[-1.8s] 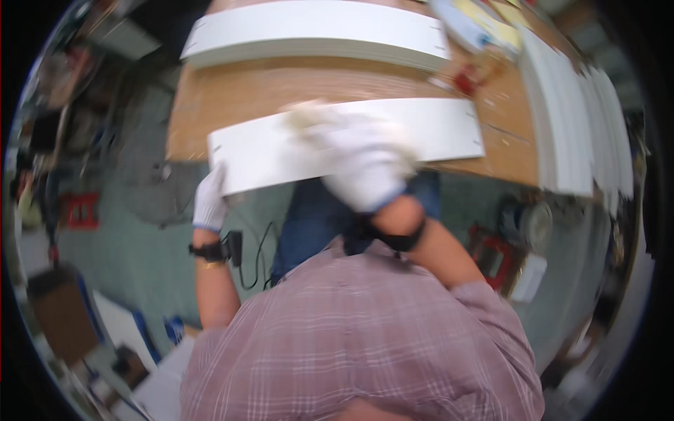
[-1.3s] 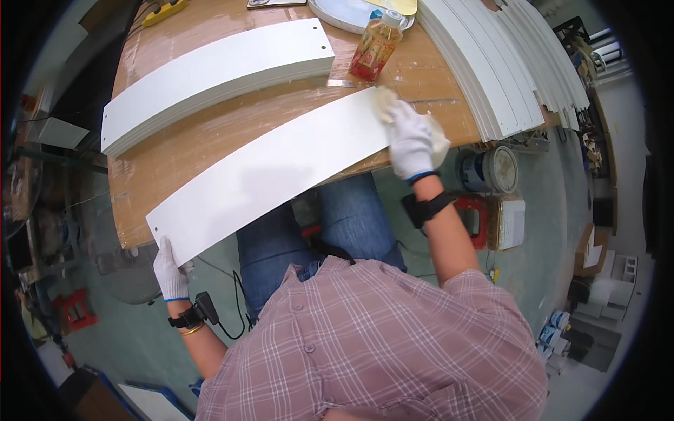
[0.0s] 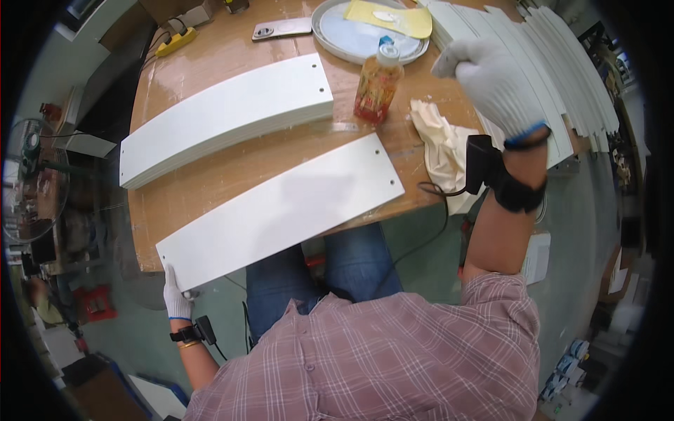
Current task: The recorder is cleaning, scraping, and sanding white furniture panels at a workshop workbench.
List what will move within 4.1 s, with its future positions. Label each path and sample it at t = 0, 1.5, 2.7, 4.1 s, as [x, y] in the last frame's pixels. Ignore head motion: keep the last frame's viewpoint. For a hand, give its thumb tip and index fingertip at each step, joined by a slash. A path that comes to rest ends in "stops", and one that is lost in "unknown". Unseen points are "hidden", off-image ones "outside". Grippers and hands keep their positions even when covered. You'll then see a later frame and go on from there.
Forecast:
white grooved furniture panel: [284, 208] [207, 242] [207, 248] [290, 222]
small blue applicator: [385, 41] [145, 229] [146, 219] [419, 217]
left hand: [167, 265]/[180, 267] [183, 280]/[184, 265] [192, 280]/[186, 261] [199, 270]/[204, 265]
right hand: [461, 69]/[443, 68] [144, 232]/[137, 222] [149, 222]/[140, 214] [419, 223]/[426, 209]

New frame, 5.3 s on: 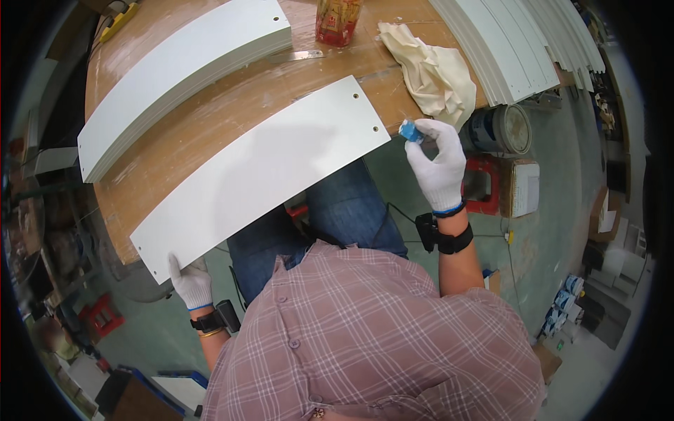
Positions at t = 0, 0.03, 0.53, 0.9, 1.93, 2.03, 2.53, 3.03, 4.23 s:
white grooved furniture panel: [263, 171] [263, 170] [260, 170] [260, 172] [231, 163] [241, 155] [264, 196] [261, 163] [271, 157]
small blue applicator: [410, 131] [413, 126] outside outside hidden hidden hidden hidden hidden
thin metal scraper blade: [302, 55] [302, 55] [302, 55] [302, 55] [302, 55] [302, 55] [302, 55] [302, 55] [376, 51]
left hand: [170, 256]/[176, 245] [167, 257]/[172, 245] [150, 268]/[153, 258] [152, 259]/[155, 253] [142, 264]/[139, 252] [148, 265]/[147, 255] [158, 274]/[146, 261] [168, 254]/[171, 240] [167, 246]/[173, 240]
right hand: [413, 141]/[419, 124] [415, 137]/[424, 118] outside outside [320, 148]/[314, 150] [320, 159]/[317, 161] [346, 160]/[324, 154] [334, 147]/[322, 159] [378, 66]/[379, 51]

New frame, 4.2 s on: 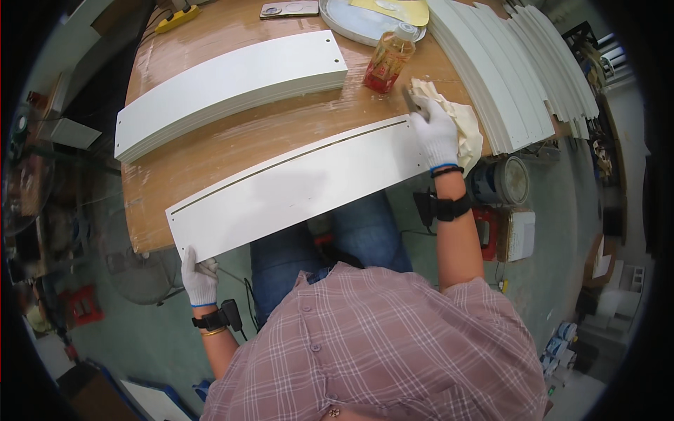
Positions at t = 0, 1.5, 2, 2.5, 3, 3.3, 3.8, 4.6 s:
thin metal scraper blade: [410, 102] [408, 123] [441, 179] [443, 171] [408, 122] [431, 161] [437, 173] [347, 138]
right hand: [408, 114]/[409, 102] [411, 132]/[414, 119] [441, 188]/[444, 175] [442, 180]/[447, 167] [409, 131]/[413, 118] [425, 164]/[431, 152] [435, 180]/[442, 164] [356, 153]/[351, 136]

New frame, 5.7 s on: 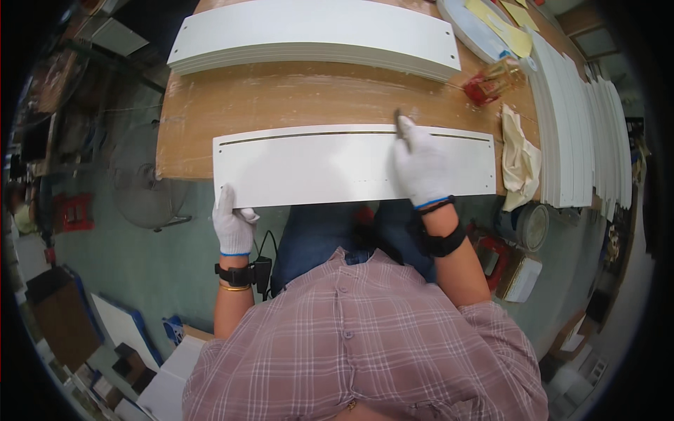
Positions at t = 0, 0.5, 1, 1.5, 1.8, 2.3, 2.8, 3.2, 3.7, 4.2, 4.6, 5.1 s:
white grooved furniture panel: [350, 164] [350, 162] [340, 159] [341, 161] [347, 158] [334, 161] [333, 157] [335, 154] [332, 157] [346, 158] [352, 159] [356, 158]
thin metal scraper blade: [399, 122] [211, 131] [413, 121] [218, 128] [253, 122] [410, 114] [232, 154] [235, 159] [239, 166] [264, 132] [311, 148] [406, 171]
left hand: [224, 187]/[233, 182] [229, 187]/[240, 181] [230, 188]/[240, 184] [234, 185]/[244, 183] [236, 184]/[246, 181] [234, 188]/[241, 183] [259, 194]/[259, 182] [268, 203]/[264, 184] [265, 208]/[263, 185] [200, 193]/[253, 171] [218, 181]/[240, 175] [218, 176]/[233, 170]
right hand: [402, 141]/[403, 123] [229, 149]/[222, 133] [403, 139]/[404, 120] [227, 140]/[221, 128] [256, 134]/[252, 121] [408, 130]/[408, 109] [256, 178]/[227, 157] [259, 197]/[234, 183] [263, 181]/[233, 169] [271, 167]/[257, 144] [330, 173]/[311, 140] [411, 193]/[407, 160]

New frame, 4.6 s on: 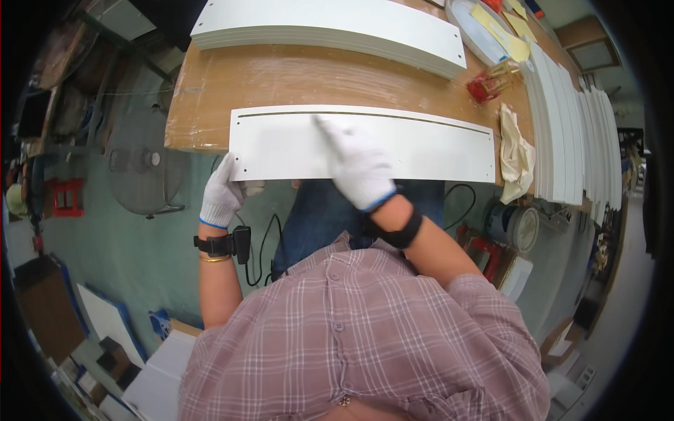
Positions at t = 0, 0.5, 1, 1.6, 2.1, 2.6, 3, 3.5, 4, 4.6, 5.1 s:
cream wiping cloth: [516, 154] [516, 154] [516, 154] [517, 148] [499, 149] [453, 147] [454, 137] [359, 128] [213, 188] [468, 145] [309, 161]
thin metal scraper blade: [322, 128] [413, 156] [478, 168] [464, 93] stops
left hand: [224, 156]/[247, 152] [225, 151]/[240, 147] [219, 151]/[231, 146] [216, 151]/[229, 145] [220, 150]/[230, 144] [220, 150]/[229, 143] [220, 148]/[231, 144] [224, 153]/[237, 144] [198, 154]/[248, 147] [230, 137]/[246, 148] [220, 139]/[237, 155]
right hand: [341, 153]/[325, 119] [418, 177]/[417, 144] [476, 184]/[483, 163] [502, 132]/[515, 121] [488, 150]/[495, 139] [412, 171]/[415, 148] [462, 150]/[461, 130] [343, 153]/[378, 108] [243, 201]/[226, 190] [465, 155]/[473, 135] [309, 186]/[297, 161]

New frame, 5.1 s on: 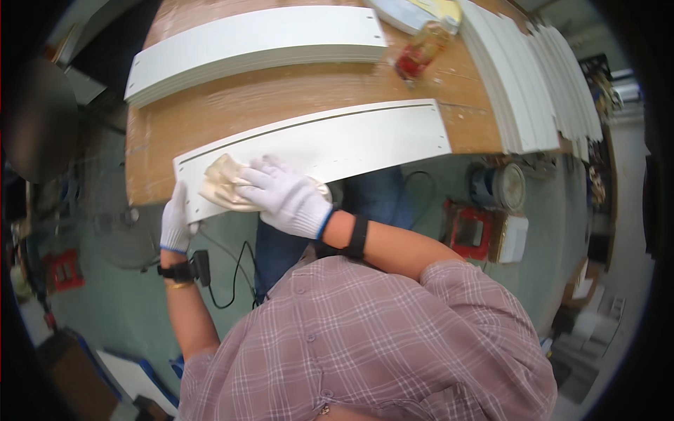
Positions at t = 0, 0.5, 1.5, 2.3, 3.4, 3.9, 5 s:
white grooved furniture panel: [314, 151] [320, 150] [303, 152] [310, 147] [313, 165] [311, 167] [312, 171]
cream wiping cloth: [244, 186] [471, 138] [469, 116] [470, 93] [466, 111] stops
thin metal scraper blade: [400, 74] [400, 74] [400, 74] [400, 74] [360, 121] [339, 130] [342, 131]
left hand: [179, 183]/[199, 193] [180, 182]/[196, 190] [255, 187]/[270, 182] [241, 194]/[256, 189] [197, 218]/[207, 210] [203, 211]/[215, 210] [204, 213]/[213, 211]
right hand: [262, 206]/[244, 187] [468, 153]/[472, 133] [309, 240]/[298, 232] [445, 105]/[445, 99] [371, 133]/[365, 113] [348, 138]/[346, 127] [347, 142]/[347, 136]

